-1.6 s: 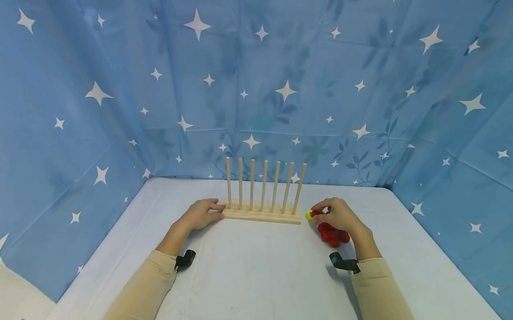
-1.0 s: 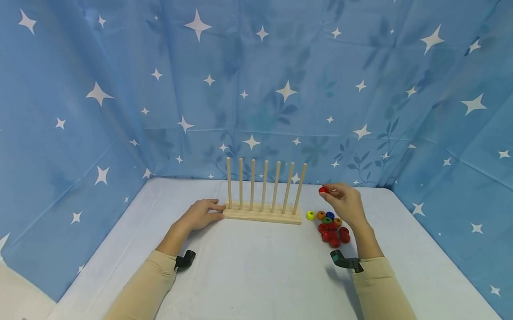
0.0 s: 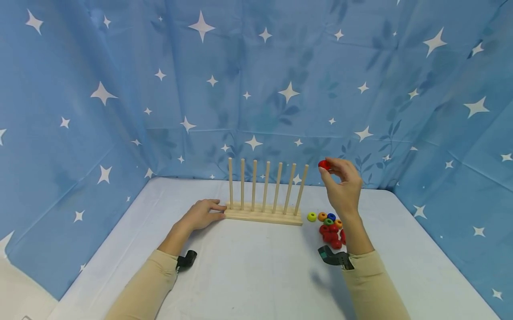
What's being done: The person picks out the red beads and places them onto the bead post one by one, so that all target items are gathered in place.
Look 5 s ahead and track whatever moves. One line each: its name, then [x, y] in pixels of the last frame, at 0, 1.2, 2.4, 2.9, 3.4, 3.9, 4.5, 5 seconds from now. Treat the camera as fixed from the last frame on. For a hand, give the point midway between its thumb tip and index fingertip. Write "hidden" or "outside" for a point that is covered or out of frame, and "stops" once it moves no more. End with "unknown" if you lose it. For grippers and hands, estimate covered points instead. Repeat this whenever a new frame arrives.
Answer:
red wooden bead: [324, 165] [279, 153] [255, 151] [247, 152] [239, 152] [235, 154] [231, 157] [230, 157]
right hand: [328, 164] [281, 152] [256, 151] [247, 150] [240, 153] [235, 155] [232, 158] [231, 158]

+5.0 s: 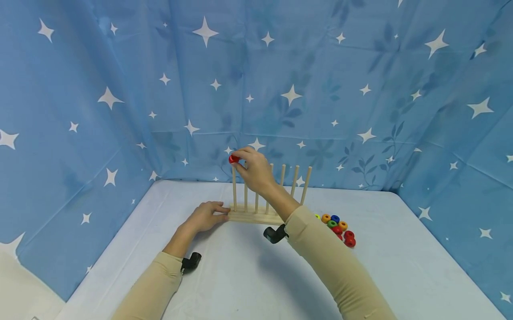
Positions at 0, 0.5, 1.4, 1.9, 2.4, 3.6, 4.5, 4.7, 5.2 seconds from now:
red wooden bead: [233, 159] [233, 159] [233, 163] [235, 210] stops
right hand: [234, 160] [234, 159] [235, 163] [243, 159] [264, 162] [302, 171] [327, 174] [327, 177] [327, 182]

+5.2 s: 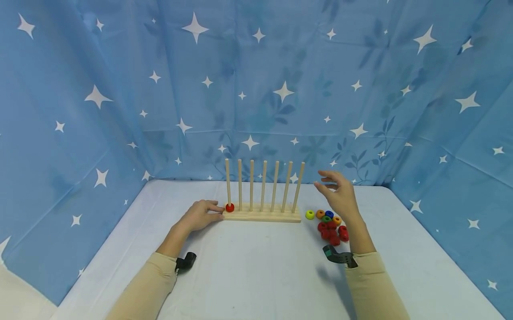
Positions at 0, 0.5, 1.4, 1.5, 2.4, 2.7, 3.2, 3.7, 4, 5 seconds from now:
red wooden bead: [325, 235] [325, 235] [325, 235] [325, 235] [325, 235] [325, 235] [324, 234] [324, 233] [324, 232] [319, 215]
right hand: [321, 178] [321, 188] [328, 209] [328, 212] [326, 231] [326, 234] [326, 236] [326, 235] [326, 234] [322, 217]

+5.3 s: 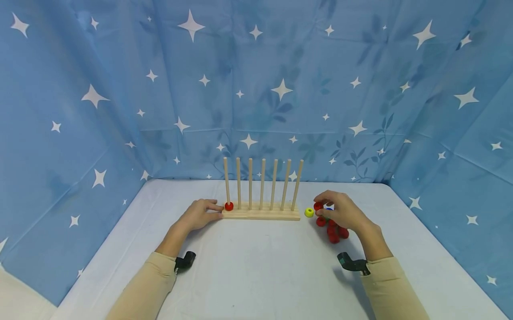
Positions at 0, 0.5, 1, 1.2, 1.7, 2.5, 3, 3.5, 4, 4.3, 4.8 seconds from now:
red wooden bead: [318, 206] [316, 197] [310, 193] [304, 192] [297, 185] [274, 175] [264, 174] [261, 171] [253, 166] [248, 166] [240, 161]
right hand: [320, 208] [319, 198] [313, 194] [308, 192] [299, 186] [276, 176] [266, 175] [263, 172] [256, 167] [251, 167] [243, 162]

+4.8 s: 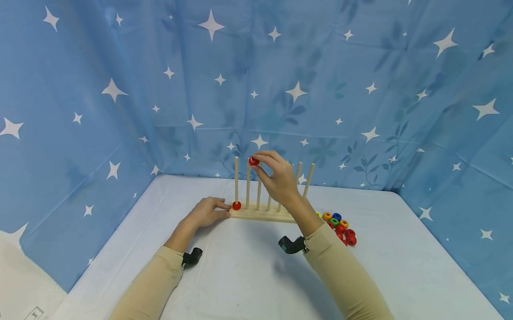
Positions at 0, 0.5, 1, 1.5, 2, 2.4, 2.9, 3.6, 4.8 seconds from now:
red wooden bead: [253, 161] [249, 159] [242, 158] [238, 157] [236, 156] [236, 156] [237, 157] [237, 157] [237, 201]
right hand: [256, 162] [250, 159] [244, 157] [239, 158] [237, 157] [237, 158] [237, 158] [237, 159] [245, 160]

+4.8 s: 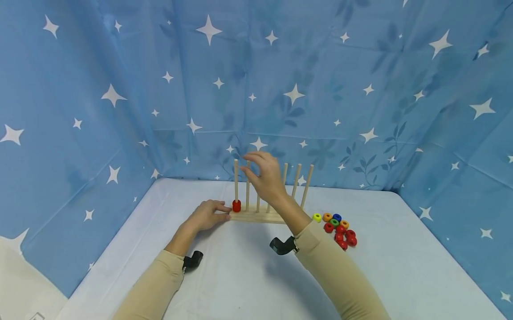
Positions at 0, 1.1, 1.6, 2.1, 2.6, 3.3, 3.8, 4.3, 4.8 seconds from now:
right hand: [244, 163] [266, 178] [275, 185] [286, 182] [300, 177] [317, 174] [325, 178] [326, 188] [329, 200]

